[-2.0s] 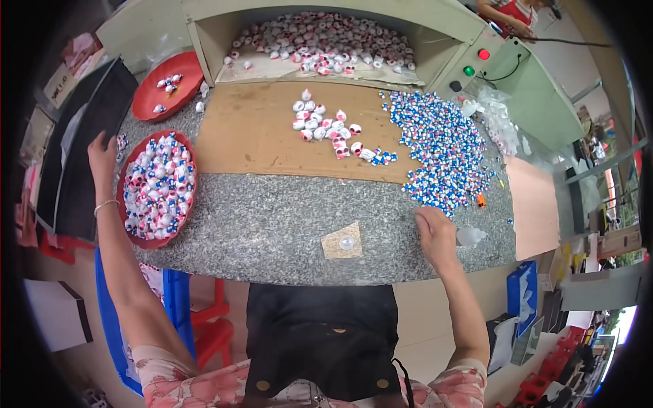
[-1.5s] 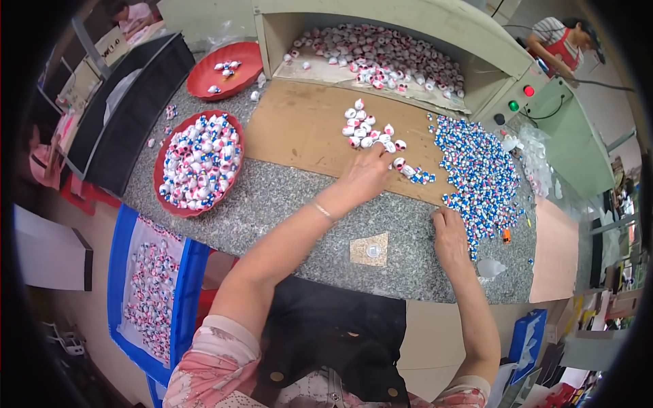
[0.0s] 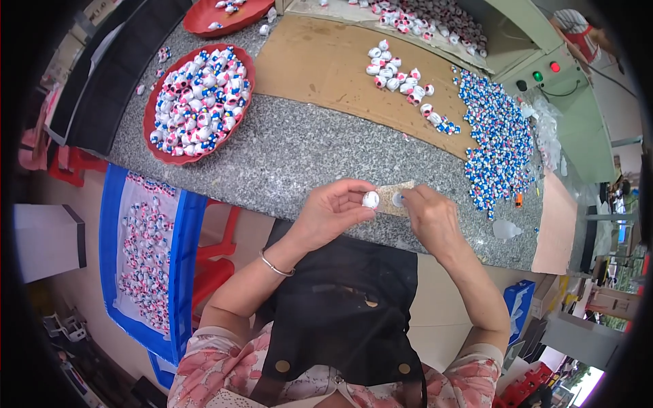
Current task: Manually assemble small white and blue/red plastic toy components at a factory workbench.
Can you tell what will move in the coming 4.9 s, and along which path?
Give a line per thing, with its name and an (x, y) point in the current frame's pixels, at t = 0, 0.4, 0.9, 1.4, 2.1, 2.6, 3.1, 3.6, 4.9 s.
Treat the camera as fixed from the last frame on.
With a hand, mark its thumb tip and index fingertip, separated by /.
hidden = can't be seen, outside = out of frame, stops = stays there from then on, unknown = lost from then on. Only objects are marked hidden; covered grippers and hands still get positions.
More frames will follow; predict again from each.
white and pink toy head: (370, 200) (369, 205) (391, 226) (360, 207) hidden hidden hidden hidden hidden
small blue toy body: (401, 198) (403, 200) (401, 226) (371, 209) hidden hidden hidden hidden hidden
white and pink toy head: hidden hidden hidden hidden hidden (384, 101) (364, 190) (354, 190) (376, 226)
small blue toy body: hidden hidden hidden hidden hidden hidden (437, 212) (399, 196) (385, 226)
left hand: (368, 214)/(373, 189) (367, 215)/(371, 197) (388, 228)/(399, 217) (355, 207)/(362, 199) (274, 72)/(275, 57) (385, 116)/(388, 102) (354, 193)/(370, 179) (349, 197)/(360, 180) (375, 226)/(385, 224)
right hand: (409, 202)/(405, 198) (410, 202)/(406, 197) (405, 227)/(403, 219) (410, 217)/(409, 204) (464, 189)/(460, 182) (447, 212)/(443, 205) (441, 219)/(439, 210) (412, 203)/(403, 196) (392, 230)/(391, 221)

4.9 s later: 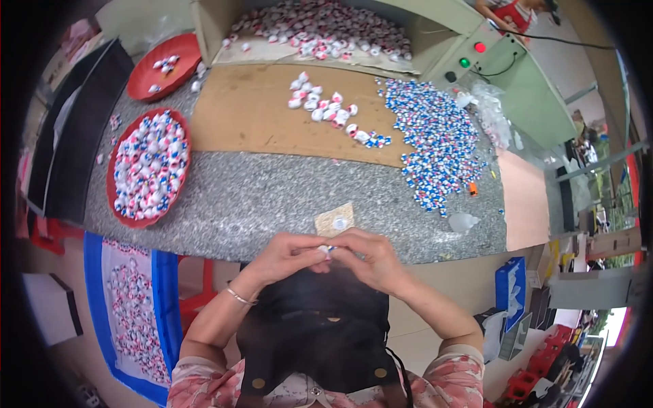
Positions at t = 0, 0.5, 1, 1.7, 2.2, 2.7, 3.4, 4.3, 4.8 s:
white and pink toy head: hidden hidden hidden (288, 226) (316, 228) (339, 246) (195, 173) hidden hidden
small blue toy body: hidden hidden (398, 216) (342, 219) (344, 220) (349, 243) (201, 163) hidden hidden
white and pink toy head: hidden hidden hidden (292, 103) (292, 103) (292, 103) (292, 103) (299, 174) (306, 222)
left hand: (322, 251)/(333, 247) (140, 156)/(141, 139) (320, 125)/(317, 111) (284, 232)/(289, 216) (317, 240)/(318, 218) (336, 254)/(348, 240) (196, 182)/(196, 162) (298, 105)/(304, 94) (306, 228)/(314, 210)
right hand: (339, 251)/(335, 244) (416, 189)/(408, 182) (400, 217)/(398, 210) (350, 222)/(347, 218) (349, 224)/(346, 219) (351, 248)/(347, 243) (413, 202)/(413, 195) (397, 226)/(390, 221) (394, 227)/(392, 220)

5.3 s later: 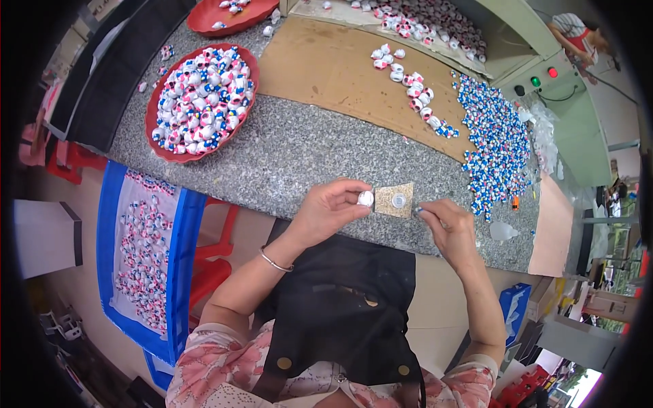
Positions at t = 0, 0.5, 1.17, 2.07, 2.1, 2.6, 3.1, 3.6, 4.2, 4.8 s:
white and pink toy head: (365, 199) (358, 201) (390, 227) (277, 126) (257, 110) hidden hidden hidden hidden hidden
small blue toy body: (418, 209) (399, 200) (398, 226) (277, 121) (256, 106) hidden hidden hidden hidden hidden
assembled white and blue toy: hidden hidden hidden hidden hidden hidden (192, 69) (136, 83) hidden hidden
small blue toy body: hidden hidden hidden hidden hidden hidden hidden hidden (458, 185) (401, 102)
left hand: (365, 212)/(371, 189) (357, 213)/(361, 192) (384, 235)/(398, 222) (289, 144)/(299, 127) (256, 125)/(265, 106) (190, 76)/(195, 58) (192, 72)/(197, 65) (151, 82)/(148, 77) (421, 79)/(413, 69) (389, 120)/(392, 95)
right hand: (425, 214)/(423, 206) (405, 205)/(404, 201) (401, 232)/(399, 226) (474, 207)/(475, 198) (475, 207)/(475, 199) (466, 190)/(465, 184) (459, 196)/(460, 183) (460, 208)/(458, 200) (460, 186)/(458, 179) (399, 105)/(397, 96)

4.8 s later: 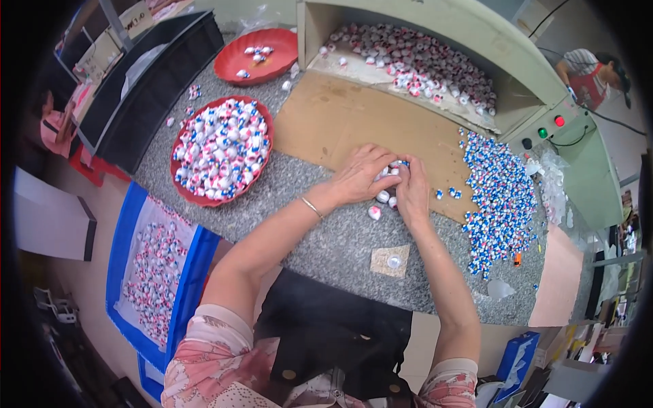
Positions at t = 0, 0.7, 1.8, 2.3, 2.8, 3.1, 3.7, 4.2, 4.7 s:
white and pink toy head: hidden hidden (357, 264) (362, 260) (383, 275) (381, 281) (273, 182) hidden hidden
small blue toy body: (405, 163) (437, 267) (397, 259) (395, 259) (395, 273) (389, 284) (282, 174) hidden hidden
small blue toy body: (439, 194) (439, 194) (439, 194) (439, 194) (439, 194) (439, 194) (439, 194) (444, 208) (431, 264)
left hand: (392, 181)/(397, 156) (337, 264)/(360, 254) (353, 268)/(365, 254) (358, 273)/(369, 254) (376, 281)/(387, 265) (380, 281)/(392, 278) (276, 190)/(277, 174) (303, 181)/(305, 164) (343, 216)/(350, 201)
right hand: (404, 166)/(402, 157) (441, 269)/(437, 259) (405, 263)/(402, 257) (402, 263)/(399, 259) (397, 278)/(394, 271) (390, 287)/(389, 281) (433, 232)/(432, 221) (445, 210)/(446, 206) (430, 268)/(429, 263)

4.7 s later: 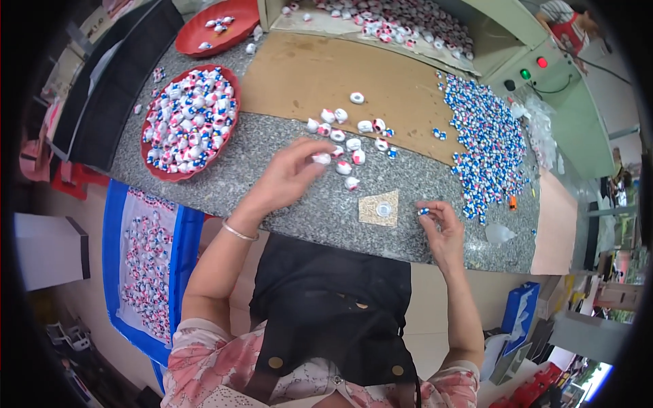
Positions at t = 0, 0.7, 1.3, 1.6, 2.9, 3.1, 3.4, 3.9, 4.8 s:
white and pink toy head: (321, 158) (334, 210) (339, 213) (359, 215) hidden hidden hidden hidden hidden
small blue toy body: (423, 211) (396, 217) (381, 209) (384, 209) hidden hidden hidden hidden hidden
white and pink toy head: (344, 167) (344, 167) (344, 167) (344, 167) (344, 167) (344, 167) (340, 181) (333, 201) (365, 216)
small blue toy body: hidden hidden hidden hidden hidden hidden (439, 196) (422, 226) (388, 209)
left hand: (322, 169)/(328, 152) (333, 221)/(342, 198) (339, 226)/(344, 204) (358, 227)/(362, 208) (181, 112)/(178, 92) (190, 102)/(187, 79) (332, 176)/(348, 166) (333, 214)/(341, 193) (364, 228)/(368, 209)
right hand: (423, 217)/(421, 211) (407, 220)/(406, 211) (390, 214)/(391, 210) (392, 216)/(392, 209) (440, 141)/(435, 129) (442, 140)/(439, 133) (445, 201)/(440, 190) (424, 231)/(424, 224) (392, 216)/(391, 211)

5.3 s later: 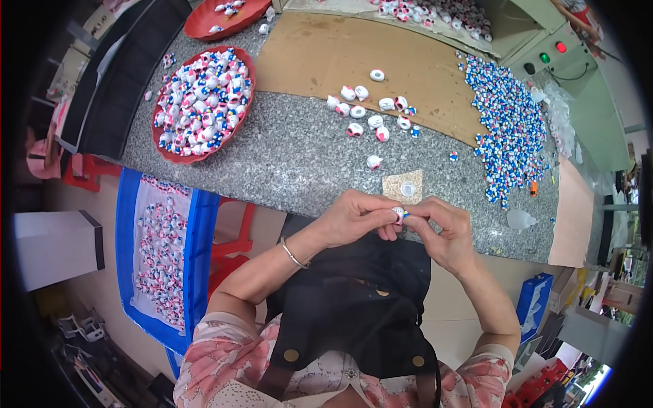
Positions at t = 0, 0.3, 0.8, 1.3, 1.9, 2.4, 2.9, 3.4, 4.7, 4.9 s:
small blue toy body: (406, 214) (407, 198) hidden hidden hidden hidden hidden hidden hidden hidden
white and pink toy head: (373, 162) (373, 162) (373, 162) (366, 178) (358, 196) (356, 199) (383, 193) (396, 215) hidden hidden
small blue toy body: (453, 156) (453, 156) (451, 172) (448, 187) (424, 196) (409, 187) (412, 188) (406, 215) hidden hidden
left hand: (393, 215)/(408, 208) (393, 198)/(409, 196) (196, 90)/(198, 65) (373, 173)/(384, 160) (353, 199)/(364, 182) (356, 208)/(364, 187) (382, 207)/(386, 186) (394, 217)/(409, 209) (357, 144)/(361, 128) (360, 154)/(362, 138)
right hand: (407, 220)/(406, 213) (407, 205)/(405, 199) (458, 168)/(452, 151) (451, 192)/(449, 181) (434, 201)/(434, 192) (420, 193)/(417, 192) (418, 193)/(416, 189) (410, 219)/(408, 211) (450, 204)/(450, 195) (447, 212)/(442, 201)

